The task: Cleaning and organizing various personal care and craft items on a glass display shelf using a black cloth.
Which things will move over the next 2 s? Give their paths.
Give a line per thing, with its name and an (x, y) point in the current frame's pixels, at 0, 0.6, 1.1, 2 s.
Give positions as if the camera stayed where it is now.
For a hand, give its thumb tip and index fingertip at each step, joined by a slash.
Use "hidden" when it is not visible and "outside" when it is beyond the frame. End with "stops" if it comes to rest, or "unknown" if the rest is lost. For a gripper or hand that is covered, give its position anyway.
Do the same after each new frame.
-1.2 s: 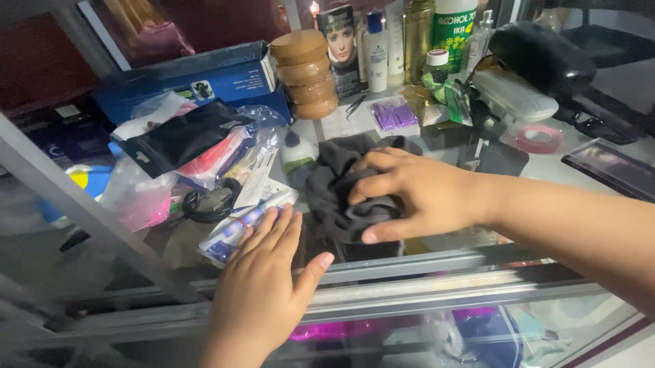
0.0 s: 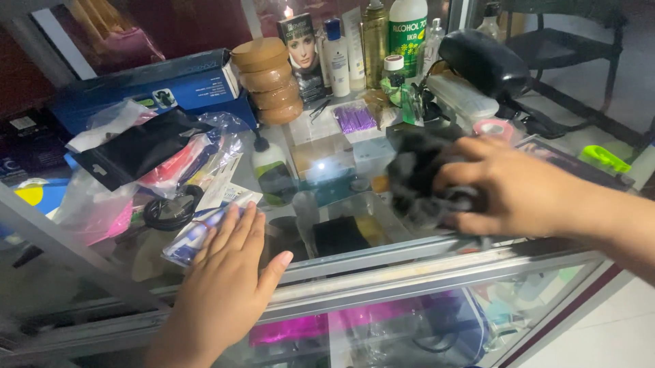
black cloth: (430, 179) (289, 179) (275, 178) (399, 168)
blue and white plastic packet: (208, 229) (217, 215) (217, 222) (238, 208)
left hand: (285, 257)/(258, 212) (276, 251)/(242, 191) (243, 227)/(228, 202) (277, 251)/(262, 204)
right hand: (457, 227)/(438, 190) (279, 216)/(261, 186) (276, 220)/(255, 198) (400, 213)/(389, 181)

